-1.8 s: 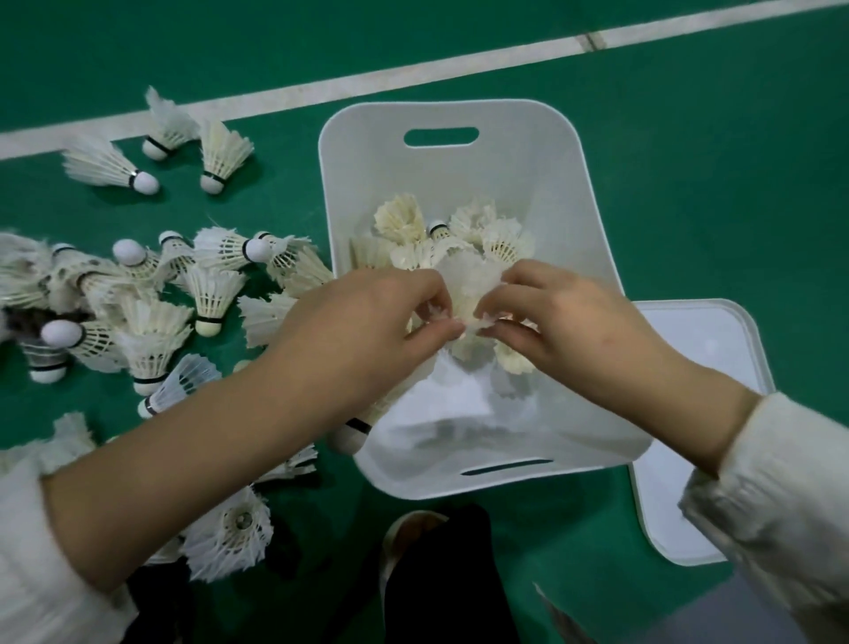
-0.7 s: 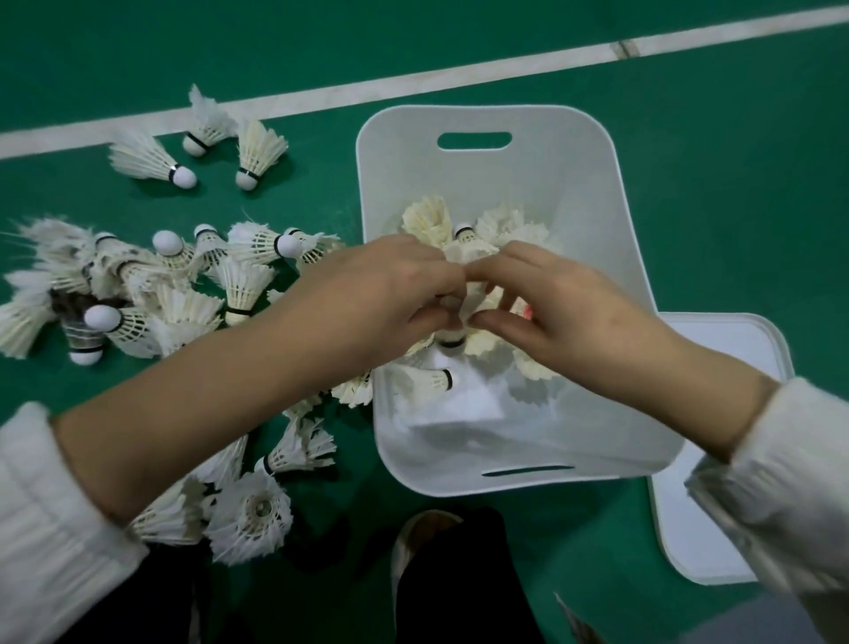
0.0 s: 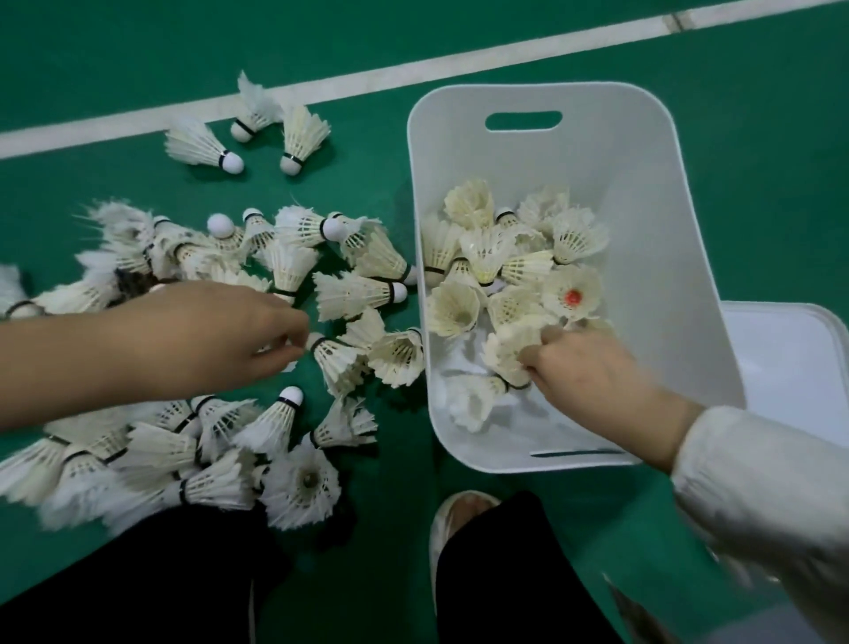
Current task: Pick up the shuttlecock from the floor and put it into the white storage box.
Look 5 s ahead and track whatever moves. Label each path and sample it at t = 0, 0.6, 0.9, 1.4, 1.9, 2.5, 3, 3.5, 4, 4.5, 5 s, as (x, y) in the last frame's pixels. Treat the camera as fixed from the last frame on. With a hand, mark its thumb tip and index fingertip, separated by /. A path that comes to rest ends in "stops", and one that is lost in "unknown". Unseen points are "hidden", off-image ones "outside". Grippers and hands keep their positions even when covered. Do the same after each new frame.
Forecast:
cream feather shuttlecock: (234, 301) (234, 301) (234, 301) (234, 301) (202, 319) (252, 276) (265, 280) (258, 282) (414, 54) (573, 341) (569, 356)
white feather shuttlecock: (181, 305) (181, 305) (181, 305) (181, 305) (182, 305) (154, 355) (125, 406) (151, 399) (177, 231) (461, 340) (456, 349)
white feather shuttlecock: hidden hidden hidden hidden hidden (211, 332) (211, 332) (206, 316) (289, 91) (560, 254) (553, 264)
left hand: (312, 350)/(315, 347) (308, 350)/(309, 353) (233, 335)/(238, 334) (111, 352)/(121, 357) (166, 305)/(163, 285) (165, 346)/(192, 318) (148, 302)/(150, 274) (189, 316)/(198, 320) (294, 100)/(289, 113) (544, 259)/(528, 261) (536, 271)/(522, 271)
right hand: (539, 361)/(529, 361) (517, 328)/(480, 296) (310, 283)/(312, 272) (218, 282)/(224, 268) (197, 290)/(207, 289) (245, 302)/(253, 296) (268, 299)/(272, 299) (259, 295)/(265, 293) (434, 87)/(435, 102) (587, 365)/(574, 358) (588, 360)/(549, 339)

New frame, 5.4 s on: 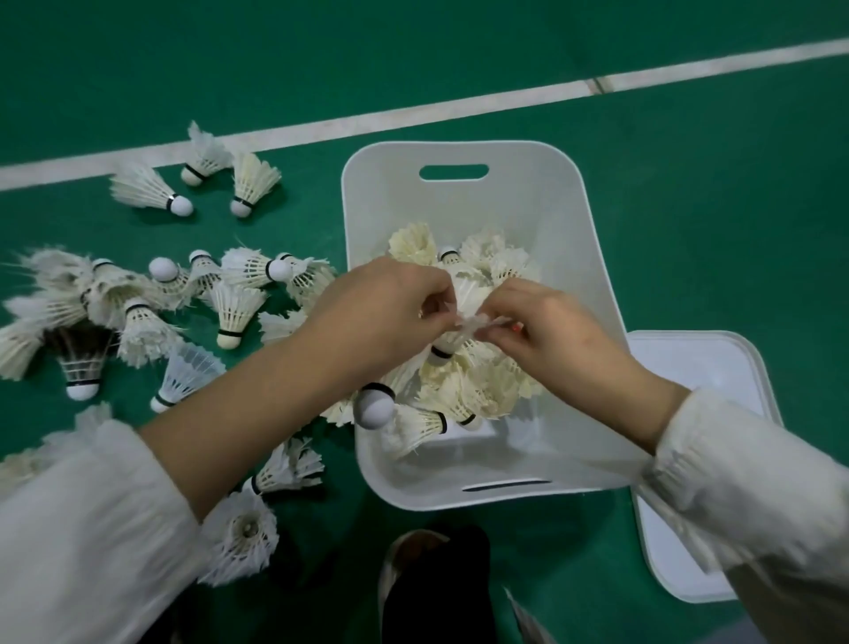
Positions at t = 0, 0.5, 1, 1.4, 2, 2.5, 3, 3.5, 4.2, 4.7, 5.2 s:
white feather shuttlecock: (386, 392) (396, 356) (390, 380) (398, 384) stops
white feather shuttlecock: (462, 319) (420, 269) (413, 279) (452, 329) (454, 426) (443, 442) stops
bluish plastic shuttlecock: (186, 376) (186, 376) (186, 376) (186, 376) (186, 376) (186, 376) (186, 376) (186, 376) (116, 360) (130, 377) (102, 372)
white feather shuttlecock: (74, 453) (74, 453) (74, 453) (74, 453) (74, 453) (74, 453) (74, 453) (74, 453) (41, 433) outside outside
left hand: (471, 309)/(458, 300) (418, 265)/(417, 264) (416, 280)/(413, 277) (458, 321)/(455, 311) (313, 355)/(308, 358) (303, 371)/(299, 373) (99, 341)/(99, 346) (57, 414)/(60, 420) (24, 431)/(31, 432) (2, 461)/outside outside
right hand: (473, 330)/(475, 322) (418, 376)/(410, 375) (416, 403)/(391, 388) (456, 326)/(444, 298) (473, 438)/(478, 447) (432, 405)/(430, 392) (180, 335)/(193, 331) (147, 377)/(165, 346) (121, 380)/(127, 377) (135, 397)/(139, 398) (107, 385)/(116, 383)

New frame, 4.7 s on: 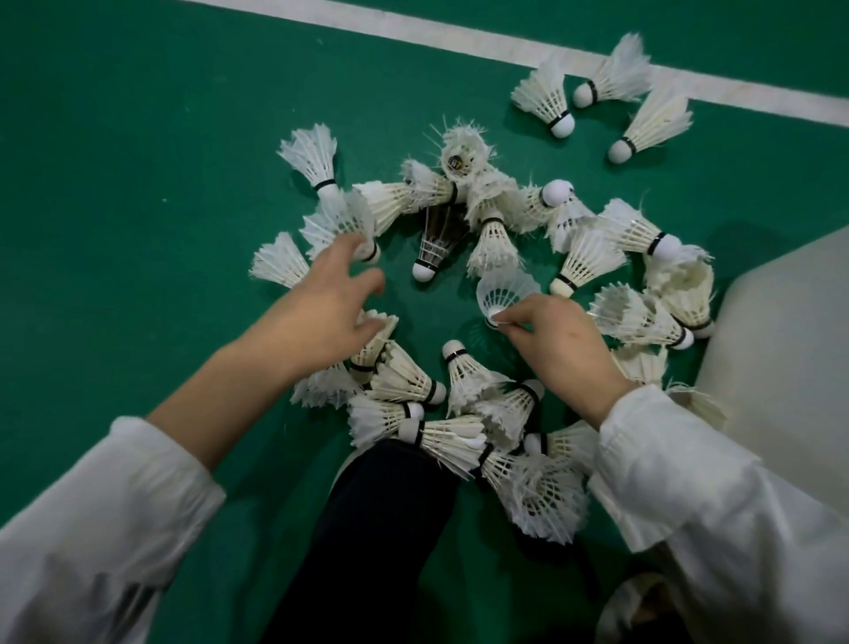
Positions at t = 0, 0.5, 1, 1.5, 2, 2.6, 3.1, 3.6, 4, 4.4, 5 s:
bluish plastic shuttlecock: (505, 295) (503, 283) outside outside outside outside outside outside outside outside hidden
white feather shuttlecock: (342, 226) (338, 242) outside outside outside outside outside outside outside outside (754, 479)
cream feather shuttlecock: (374, 339) (368, 322) outside outside outside outside outside outside outside stops
left hand: (388, 317)/(376, 295) (369, 311)/(356, 285) (820, 177)/(794, 138) outside outside outside outside outside outside outside outside
right hand: (503, 316)/(492, 314) (503, 298)/(495, 295) outside outside outside outside outside outside/(847, 572) outside/(840, 559) outside (787, 518)/(760, 519)

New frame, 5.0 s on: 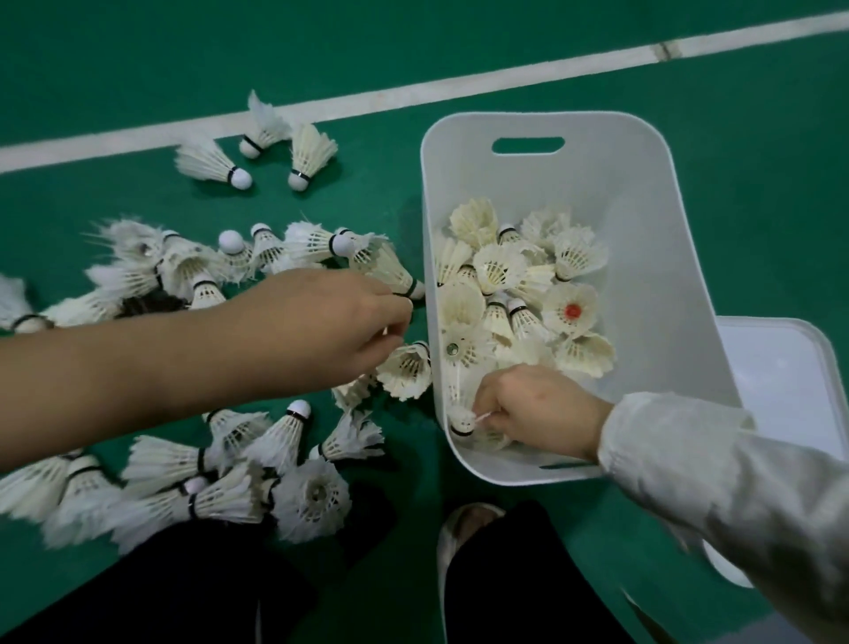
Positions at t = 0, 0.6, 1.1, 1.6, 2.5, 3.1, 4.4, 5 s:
white feather shuttlecock: (280, 440) (280, 440) (272, 411) (265, 382) (173, 377) (178, 327) (516, 310) (523, 297)
white feather shuttlecock: (233, 433) (233, 433) (222, 435) (214, 419) outside (34, 297) (557, 223) (583, 235)
white feather shuttlecock: outside outside outside outside outside (24, 356) (509, 232) (542, 224)
left hand: (415, 332)/(405, 331) (262, 365)/(260, 361) (192, 421)/(193, 403) (176, 389)/(182, 391) outside (3, 322)/(24, 320) (550, 230)/(541, 231) (579, 249)/(568, 247)
right hand: (481, 411)/(475, 421) (338, 316)/(340, 322) (212, 466)/(238, 422) (248, 356)/(241, 346) (151, 379)/(167, 375) (155, 330)/(172, 328) (521, 306)/(515, 309) (598, 255)/(596, 204)

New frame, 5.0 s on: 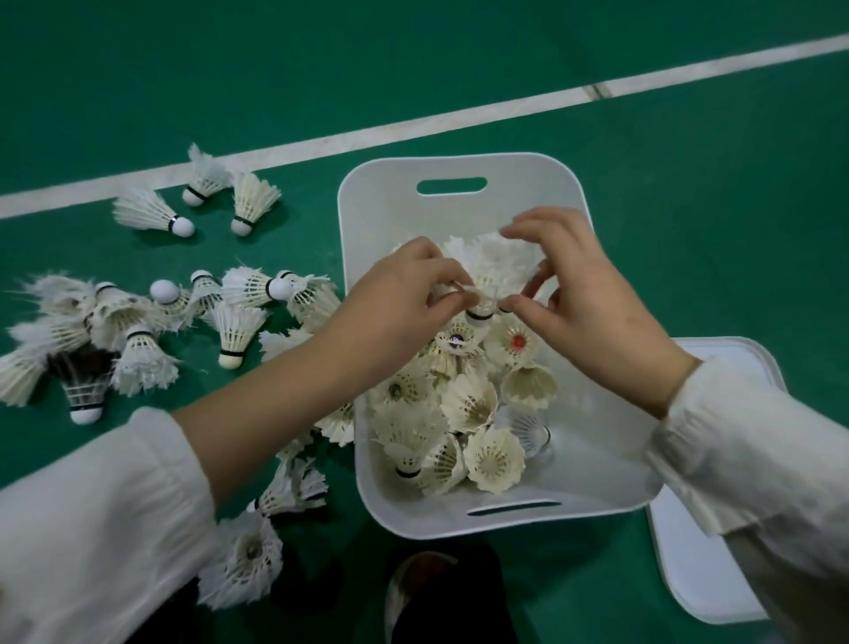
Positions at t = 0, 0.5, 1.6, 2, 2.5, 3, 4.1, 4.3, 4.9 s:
white feather shuttlecock: (494, 272) (523, 234) (495, 269) stops
white feather shuttlecock: (454, 263) (437, 276) (469, 211) (446, 253) hidden hidden hidden hidden hidden
cream feather shuttlecock: (236, 332) (236, 332) (236, 332) (236, 332) (236, 332) (236, 332) (183, 354) (168, 356) (150, 239)
frayed white feather shuttlecock: (143, 361) (143, 361) (143, 361) (143, 361) (143, 361) (143, 361) (86, 410) (97, 404) (70, 354)
black feather shuttlecock: (84, 385) (84, 385) (84, 385) (84, 385) (84, 385) (84, 385) (84, 385) (87, 358) (59, 272)
left hand: (481, 288)/(477, 285) (440, 265)/(441, 255) (420, 242)/(428, 220) (355, 252)/(344, 245) (212, 295)/(210, 302) (48, 425)/(61, 417) (46, 385)/(43, 331) (61, 383)/(59, 341) (18, 318)/(23, 313)
right hand: (502, 292)/(495, 243) (536, 244)/(533, 257) (476, 229)/(476, 229) (460, 268)/(448, 272) (343, 248)/(361, 243) (190, 346)/(206, 328) (187, 357)/(182, 350) (166, 359)/(167, 353) (138, 247)/(144, 242)

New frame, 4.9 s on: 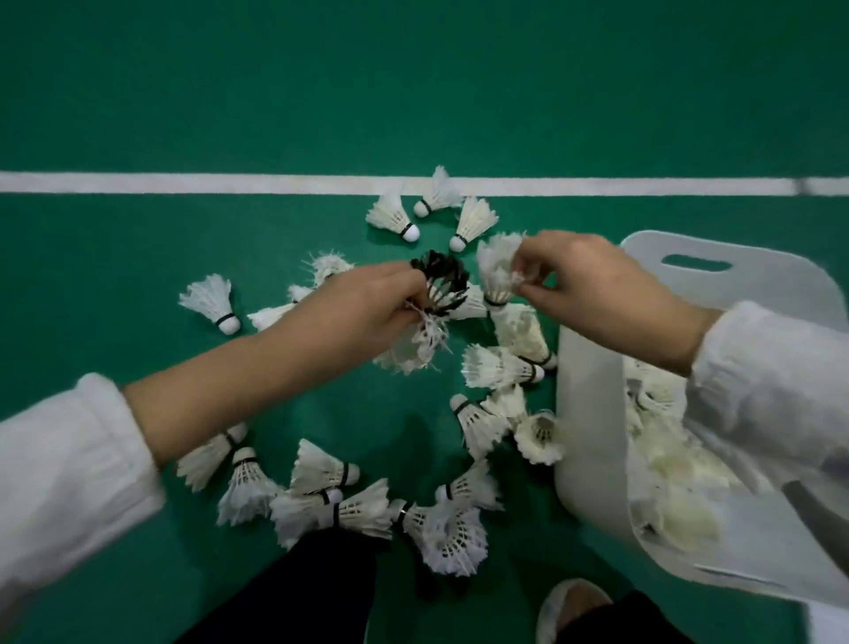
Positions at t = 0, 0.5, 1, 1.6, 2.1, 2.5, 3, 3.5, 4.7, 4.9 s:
cream feather shuttlecock: (499, 268) (765, 300) (651, 319) hidden hidden hidden hidden hidden hidden hidden
frayed white feather shuttlecock: (414, 340) (676, 329) (645, 308) (648, 326) (673, 285) (686, 287) (691, 312) (645, 344) hidden hidden
black feather shuttlecock: (440, 280) (729, 277) (693, 260) (697, 283) (723, 310) (608, 371) (629, 374) (629, 374) hidden hidden
white feather shuttlecock: (499, 368) (499, 368) (499, 368) (499, 368) (499, 368) (499, 368) (499, 368) (499, 368) (475, 361) (419, 336)
left hand: (423, 311)/(421, 307) (716, 300)/(691, 298) (673, 270)/(663, 270) (675, 297)/(669, 294) (692, 257)/(691, 263) (697, 262)/(682, 266) (715, 283)/(698, 283) (613, 321)/(604, 319) (343, 342)/(343, 345) (333, 337)/(350, 307)
right hand: (514, 278)/(514, 274) (778, 313)/(773, 314) (646, 311)/(637, 312) (698, 301)/(693, 266) (732, 323)/(717, 316) (632, 396)/(630, 396) (710, 340)/(698, 322) (659, 355)/(654, 356) (478, 359)/(469, 361) (423, 336)/(426, 336)

